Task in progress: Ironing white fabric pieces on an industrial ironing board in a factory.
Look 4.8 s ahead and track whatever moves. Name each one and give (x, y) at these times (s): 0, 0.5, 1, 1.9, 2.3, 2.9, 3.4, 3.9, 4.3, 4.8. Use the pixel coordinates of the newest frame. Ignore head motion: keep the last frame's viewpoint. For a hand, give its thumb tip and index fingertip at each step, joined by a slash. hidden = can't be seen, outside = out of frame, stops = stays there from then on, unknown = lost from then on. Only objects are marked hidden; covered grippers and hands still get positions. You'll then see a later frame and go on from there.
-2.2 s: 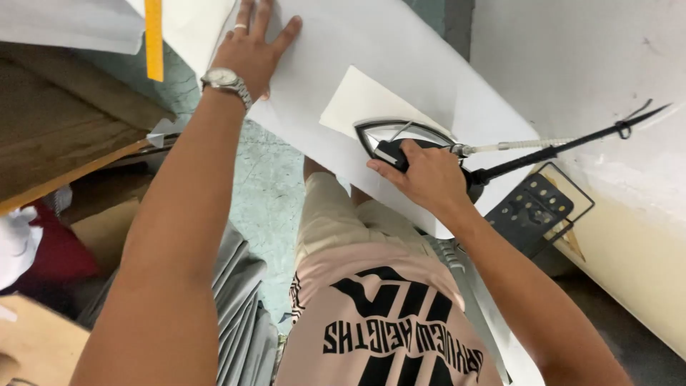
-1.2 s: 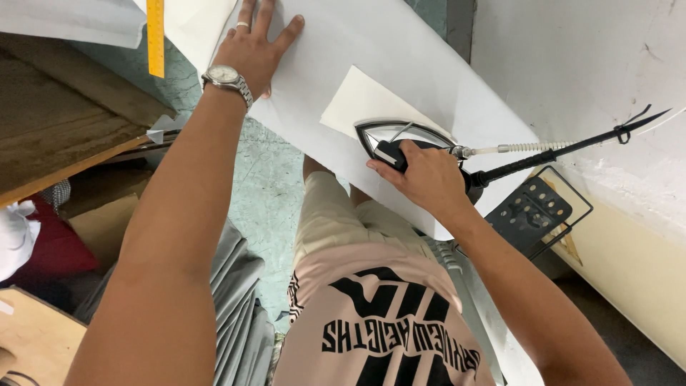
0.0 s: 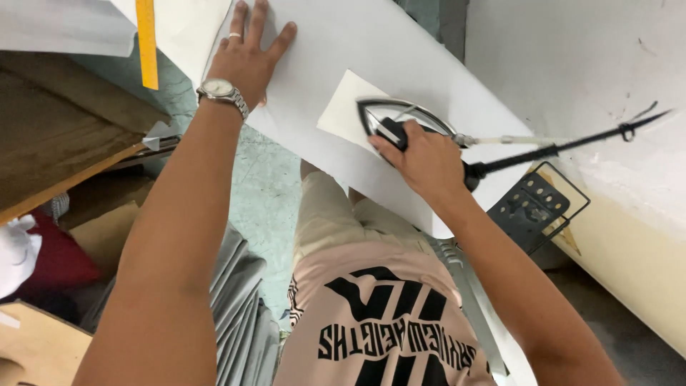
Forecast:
black and silver steam iron: (407, 132) (393, 112) (395, 115) (424, 140) (381, 140) (393, 125) (464, 179) (467, 181) stops
small rectangular white fabric piece: (354, 110) (354, 110) (354, 110) (354, 110) (354, 110) (354, 110) (430, 151) (522, 195) (357, 90) (387, 132)
left hand: (259, 100)/(291, 25) (258, 93)/(291, 25) (256, 92)/(288, 23) (259, 96)/(291, 25) (257, 98)/(288, 23) (252, 97)/(287, 24) (344, 101)/(353, 71) (371, 100)/(363, 96) (297, 133)/(304, 83) (384, 184)/(387, 143)
right hand: (373, 142)/(411, 139) (357, 115)/(399, 123) (358, 113)/(393, 119) (394, 140)/(423, 141) (344, 158)/(382, 157) (356, 124)/(388, 133) (457, 170)/(472, 191) (455, 171)/(473, 195) (460, 174)/(474, 198) (463, 172)/(474, 196)

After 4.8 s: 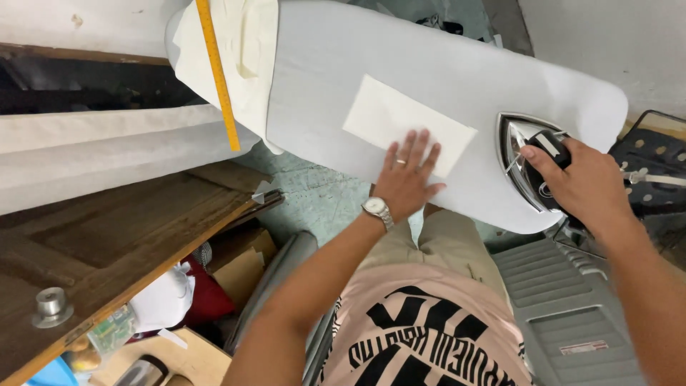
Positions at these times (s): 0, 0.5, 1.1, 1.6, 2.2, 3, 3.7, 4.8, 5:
black and silver steam iron: (539, 159) (437, 133) (402, 107) (403, 122) (424, 143) (403, 112) (443, 137) (454, 140) (450, 136)
small rectangular white fabric piece: (409, 125) (377, 111) stops
left hand: (444, 184)/(438, 143) (362, 119)/(350, 93) (345, 99)/(335, 73) (341, 95)/(335, 68) (327, 95)/(326, 69) (324, 97)/(320, 70) (351, 96)/(352, 68) (361, 107)/(380, 81) (359, 110)/(378, 81)
right hand: (524, 147)/(556, 173) (397, 146)/(438, 148) (372, 114)/(415, 103) (372, 133)/(410, 132) (396, 163)/(439, 158) (366, 126)/(411, 124) (408, 149)/(447, 148) (419, 149)/(458, 149) (414, 144)/(451, 148)

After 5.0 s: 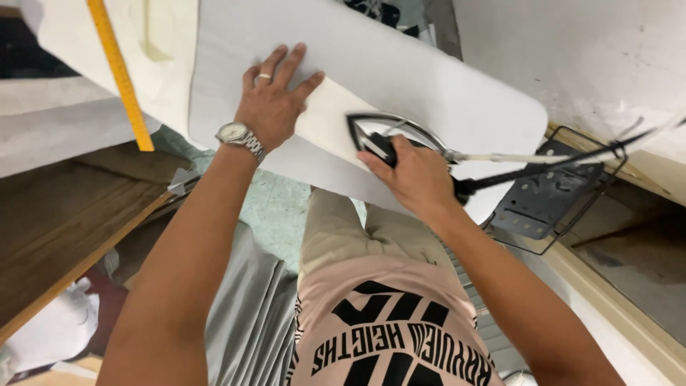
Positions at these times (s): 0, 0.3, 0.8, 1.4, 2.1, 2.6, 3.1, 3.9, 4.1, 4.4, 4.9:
black and silver steam iron: (397, 146) (397, 146) (357, 104) (364, 141) (361, 141) (356, 140) (390, 158) (382, 155) (383, 157) (395, 162) (387, 135)
left hand: (298, 107)/(319, 76) (296, 103)/(318, 70) (246, 79)/(254, 24) unknown
right hand: (361, 155)/(396, 156) (361, 155)/(394, 151) (318, 109)/(360, 109) (328, 161)/(366, 148) (322, 160)/(359, 145) (315, 156)/(355, 144) (357, 180)/(397, 168) (345, 177)/(380, 164) (343, 176)/(380, 162) (357, 178)/(391, 165) (345, 143)/(380, 134)

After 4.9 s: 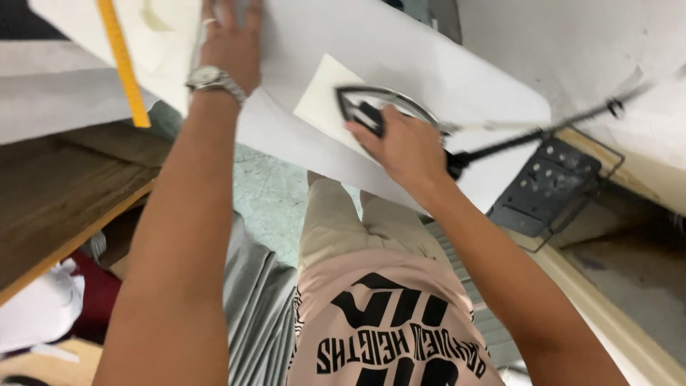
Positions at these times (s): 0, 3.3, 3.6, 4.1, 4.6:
black and silver steam iron: (389, 120) (434, 179) (521, 242) (554, 210) (555, 212)
small rectangular white fabric piece: (327, 102) (327, 102) (327, 102) (327, 102) (386, 144)
right hand: (347, 126)/(382, 120) (396, 195)/(425, 185) (497, 222)/(511, 214) (577, 161)/(557, 183) unknown

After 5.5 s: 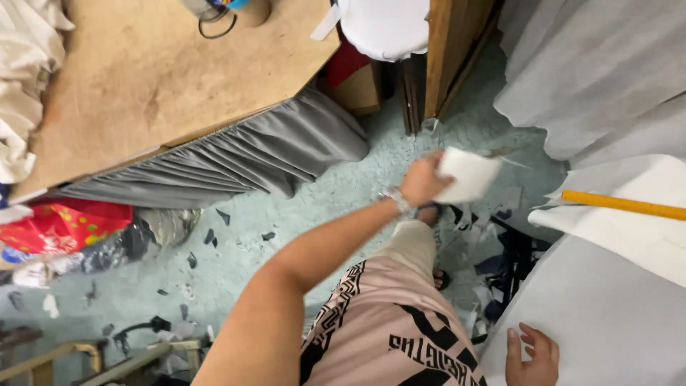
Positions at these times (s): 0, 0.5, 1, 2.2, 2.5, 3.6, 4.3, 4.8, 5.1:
small rectangular white fabric piece: (466, 177) (308, 32) (346, 26) hidden hidden hidden hidden hidden hidden
long cream fabric piece: (632, 231) (632, 231) (642, 281) (583, 333) outside (528, 366) (520, 358) outside outside
long cream fabric piece: hidden hidden hidden (638, 315) outside outside stops
left hand: (453, 181)/(451, 162) (294, 32)/(279, 30) (437, 169)/(450, 152) (624, 258)/(620, 256) outside (577, 320)/(591, 330) (554, 320)/(566, 323) outside outside
right hand: (514, 328)/(522, 327) (561, 285)/(572, 286) (567, 280)/(602, 286) (563, 378)/outside outside (466, 380)/outside outside outside outside

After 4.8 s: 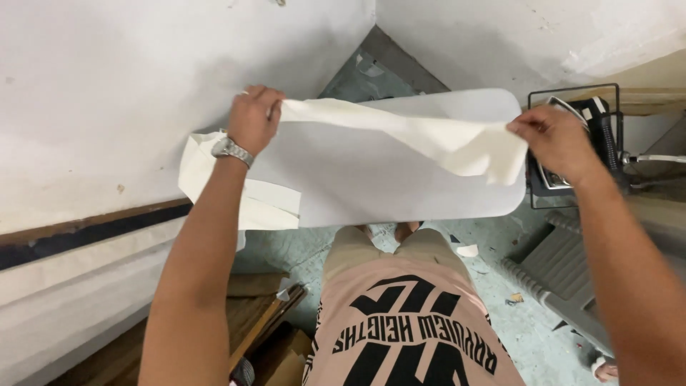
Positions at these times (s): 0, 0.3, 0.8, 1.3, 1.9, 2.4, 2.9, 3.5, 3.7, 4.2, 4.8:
black and silver steam iron: (573, 139) (573, 139) (573, 139) (573, 139) (575, 172) (468, 176) (448, 170) (436, 167) (417, 166) (379, 163) (410, 170)
long cream fabric piece: (402, 129) (380, 117) (372, 175) (365, 178) stops
left hand: (277, 106)/(284, 101) (243, 140)/(247, 137) (274, 223)/(278, 212) (420, 192)/(423, 155) (425, 191)/(433, 151) (421, 201)/(430, 146) (411, 186)/(409, 146) (374, 164)/(368, 148) (360, 176)/(354, 147) (331, 186)/(322, 145) (359, 191)/(352, 146)
right hand: (511, 130)/(512, 129) (512, 146)/(511, 138) (450, 199)/(459, 180) (586, 132)/(620, 115) (577, 171)/(590, 174) (439, 198)/(475, 190) (429, 193)/(462, 179) (421, 193)/(451, 177) (400, 193)/(427, 175) (362, 187)/(388, 170) (404, 198)/(429, 177)

